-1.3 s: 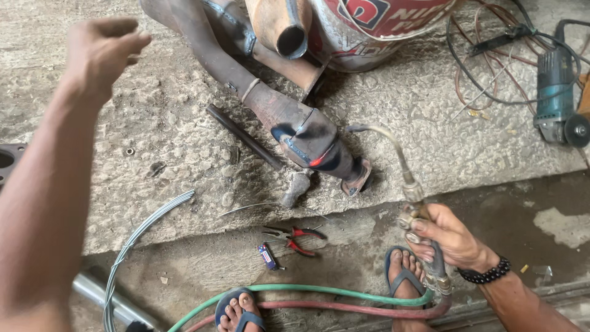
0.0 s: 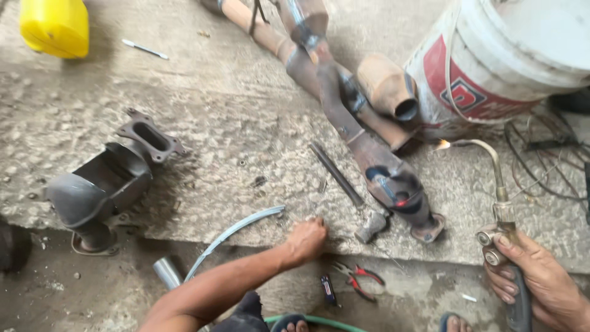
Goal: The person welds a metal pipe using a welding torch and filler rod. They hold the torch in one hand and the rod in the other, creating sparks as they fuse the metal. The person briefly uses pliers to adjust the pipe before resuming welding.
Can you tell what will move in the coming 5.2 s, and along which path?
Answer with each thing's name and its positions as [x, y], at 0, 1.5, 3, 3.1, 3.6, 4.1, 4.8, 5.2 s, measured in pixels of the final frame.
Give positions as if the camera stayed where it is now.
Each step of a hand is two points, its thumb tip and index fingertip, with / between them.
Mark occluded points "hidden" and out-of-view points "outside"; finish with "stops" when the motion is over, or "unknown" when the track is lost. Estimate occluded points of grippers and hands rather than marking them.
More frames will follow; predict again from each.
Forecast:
gas welding torch with hoses: [505, 226] [509, 210] [514, 208] [515, 208] [511, 206] stops
left hand: [320, 236]/[320, 235] [343, 204]/[341, 199] [345, 205]/[344, 197] stops
right hand: [499, 245]/[489, 246] [519, 208]/[511, 236] [511, 202]/[513, 234] stops

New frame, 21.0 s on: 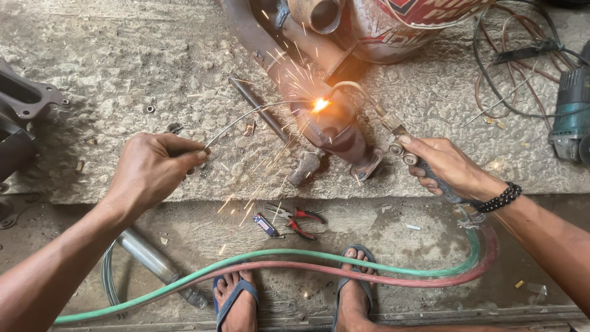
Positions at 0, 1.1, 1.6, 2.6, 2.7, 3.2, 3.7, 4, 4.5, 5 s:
gas welding torch with hoses: [403, 137] [394, 149] [388, 148] [385, 148] stops
thin curved filler rod: [251, 113] [241, 132] [249, 139] stops
left hand: [205, 157]/[208, 152] [213, 194]/[214, 186] [220, 191]/[223, 183] stops
right hand: [400, 140]/[419, 156] [396, 147]/[397, 181] [386, 150]/[391, 179] [383, 152]/[388, 181] [382, 151]/[388, 181] stops

